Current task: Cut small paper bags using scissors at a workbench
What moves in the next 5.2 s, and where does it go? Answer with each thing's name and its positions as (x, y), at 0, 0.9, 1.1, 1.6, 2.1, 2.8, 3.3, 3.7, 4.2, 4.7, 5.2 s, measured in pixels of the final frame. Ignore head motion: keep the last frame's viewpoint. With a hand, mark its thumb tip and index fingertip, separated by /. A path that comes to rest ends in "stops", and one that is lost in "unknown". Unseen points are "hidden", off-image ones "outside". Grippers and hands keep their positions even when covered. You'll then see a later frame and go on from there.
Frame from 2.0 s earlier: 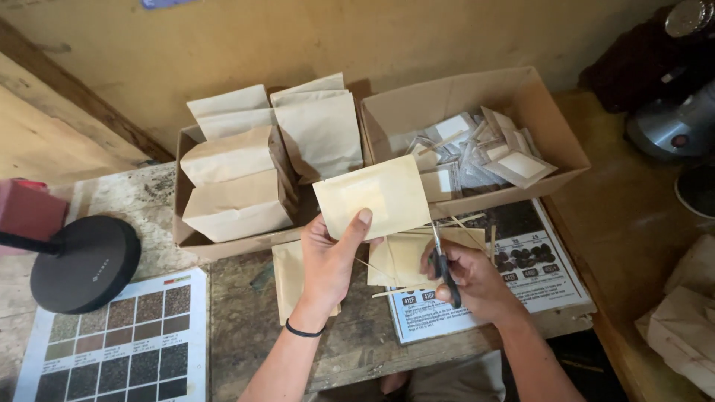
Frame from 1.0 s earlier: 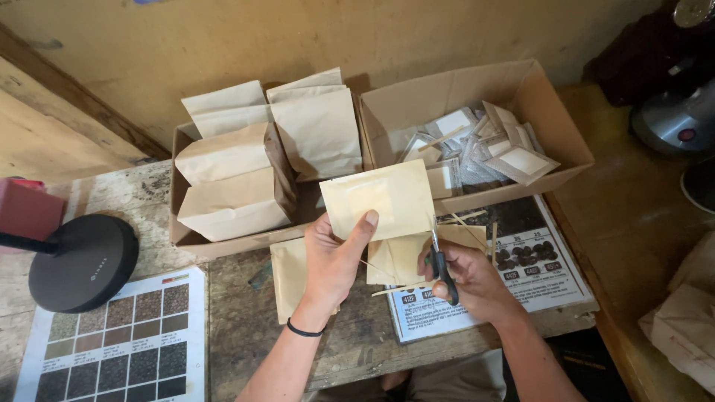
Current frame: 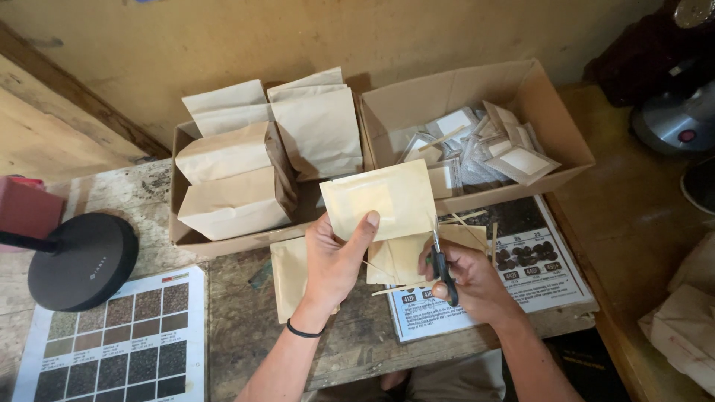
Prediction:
left hand: (379, 208)/(377, 213) (379, 209)/(374, 218) (378, 209)/(376, 218) (376, 209)/(376, 216) (375, 209)/(374, 213) (377, 211)/(377, 216) (378, 211)/(376, 220) (380, 214)/(380, 219) (378, 213)/(378, 218) (385, 215)/(385, 223) (387, 219)/(387, 228)
right hand: (430, 290)/(426, 280) (427, 290)/(426, 281) (426, 287)/(427, 280) (424, 285)/(428, 283) (422, 284)/(431, 288) (421, 282)/(433, 284) stops

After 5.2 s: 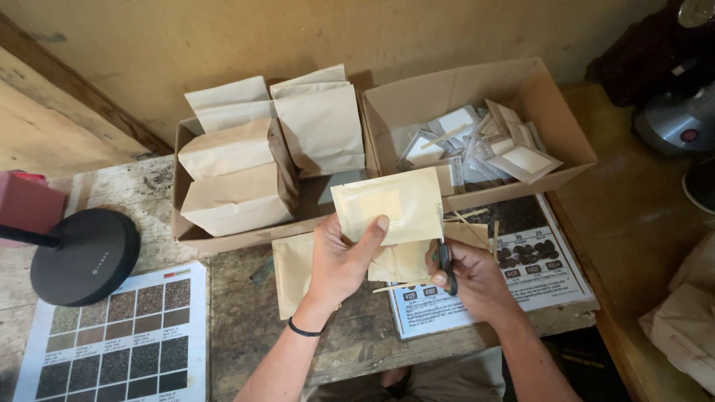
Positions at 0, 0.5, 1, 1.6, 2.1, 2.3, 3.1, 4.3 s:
tan paper sachet: (388, 208) (386, 207) (390, 209) (392, 211) (393, 211) (393, 211) (399, 215) (402, 218)

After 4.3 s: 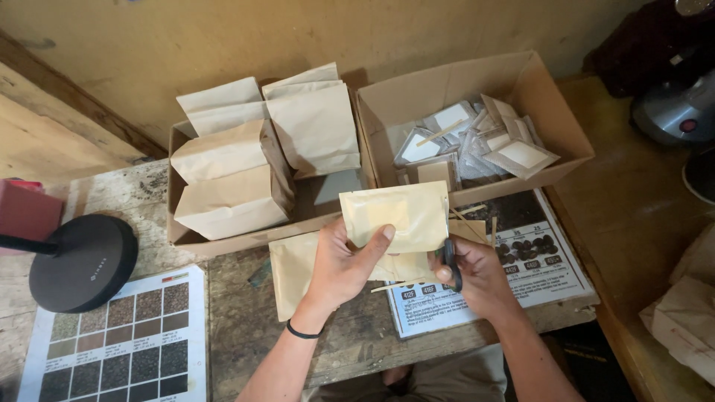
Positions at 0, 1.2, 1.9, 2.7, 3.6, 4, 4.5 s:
tan paper sachet: (394, 219) (401, 221) (405, 226) (406, 228) (409, 231) (378, 209) (377, 212)
black-handled scissors: (449, 248) (453, 245) (457, 244) (458, 242) (460, 240) (464, 240) (476, 245)
left hand: (396, 221)/(396, 229) (400, 226)/(400, 232) (398, 238)/(403, 239) (402, 238)/(406, 233) (401, 239)/(407, 229) (369, 215)/(370, 209) (362, 222)/(367, 200)
right hand: (428, 269)/(434, 271) (432, 267)/(435, 267) (431, 263)/(436, 263) (431, 261)/(442, 267) (435, 259)/(449, 268) (439, 265)/(441, 261) (444, 257)/(448, 228)

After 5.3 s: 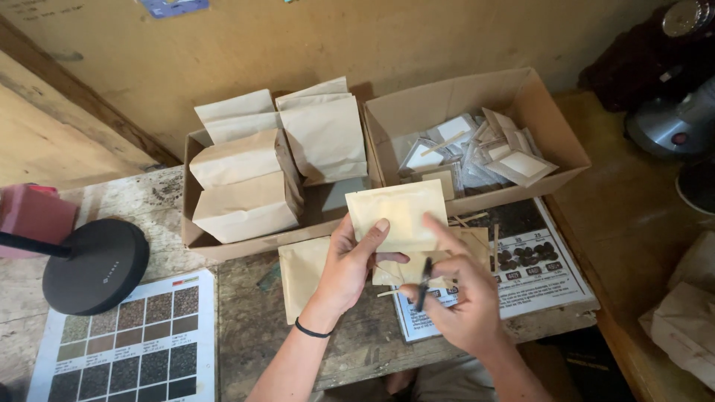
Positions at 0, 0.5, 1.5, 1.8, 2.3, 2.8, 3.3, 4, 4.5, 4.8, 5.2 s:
tan paper sachet: (398, 218) (378, 205) stops
black-handled scissors: (425, 281) (451, 250) (441, 272) stops
right hand: (403, 288)/(424, 273) (432, 278)/(433, 267) (437, 297)/(435, 288) (436, 295)/(436, 288) (420, 295)/(433, 288) (424, 293)/(430, 287) stops

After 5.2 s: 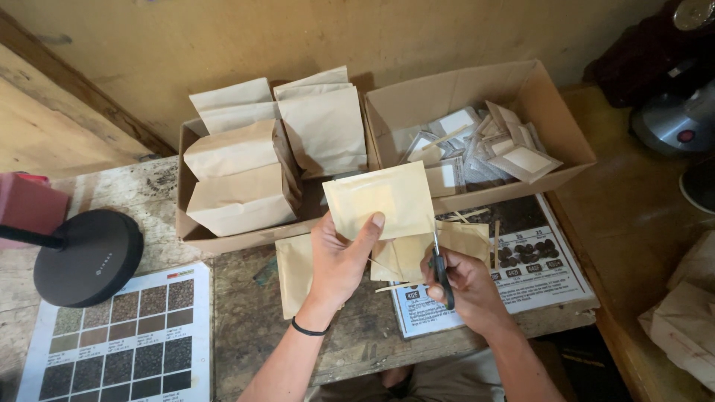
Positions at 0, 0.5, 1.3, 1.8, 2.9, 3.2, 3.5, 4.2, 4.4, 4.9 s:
tan paper sachet: (379, 202) (379, 202) (377, 201) (380, 204) (382, 207) (383, 208) (384, 208) (385, 211) (386, 211) (390, 214)
left hand: (378, 218)/(378, 201) (378, 217)/(378, 201) (376, 217)/(378, 200) (380, 221)/(382, 201) (383, 223)/(385, 204) (383, 225)/(387, 210) (385, 224)/(388, 209) (386, 224)/(390, 206) (387, 226)/(390, 212) (390, 228)/(394, 213)

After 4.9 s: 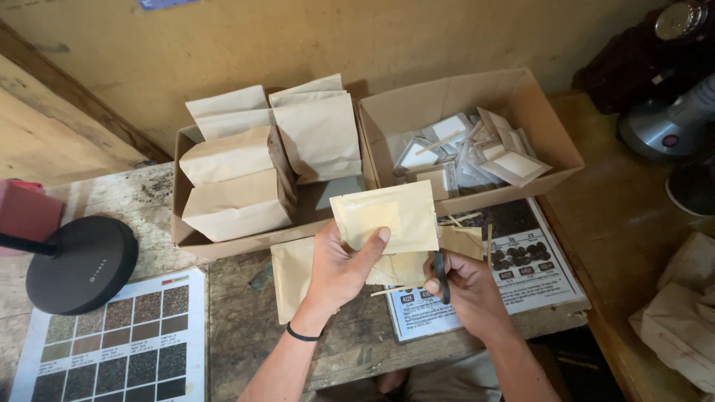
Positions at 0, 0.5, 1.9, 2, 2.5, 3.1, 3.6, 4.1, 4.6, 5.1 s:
tan paper sachet: (384, 218) (385, 218) (388, 222) (389, 223) (390, 224) (392, 226) (394, 226) stops
left hand: (385, 232)/(388, 217) (386, 232)/(390, 214) (389, 236)/(392, 215) (389, 234)/(392, 215) (391, 237)/(394, 213) (393, 238)/(395, 217) (394, 239)/(399, 217) (396, 239)/(401, 219) stops
right hand: (421, 280)/(430, 286) (422, 282)/(427, 280) (424, 282)/(432, 283) (425, 280)/(431, 283) (424, 280)/(430, 281) (423, 275)/(434, 283) (424, 274)/(433, 280) (426, 274)/(436, 282) (429, 272)/(433, 272) (429, 271)/(430, 267)

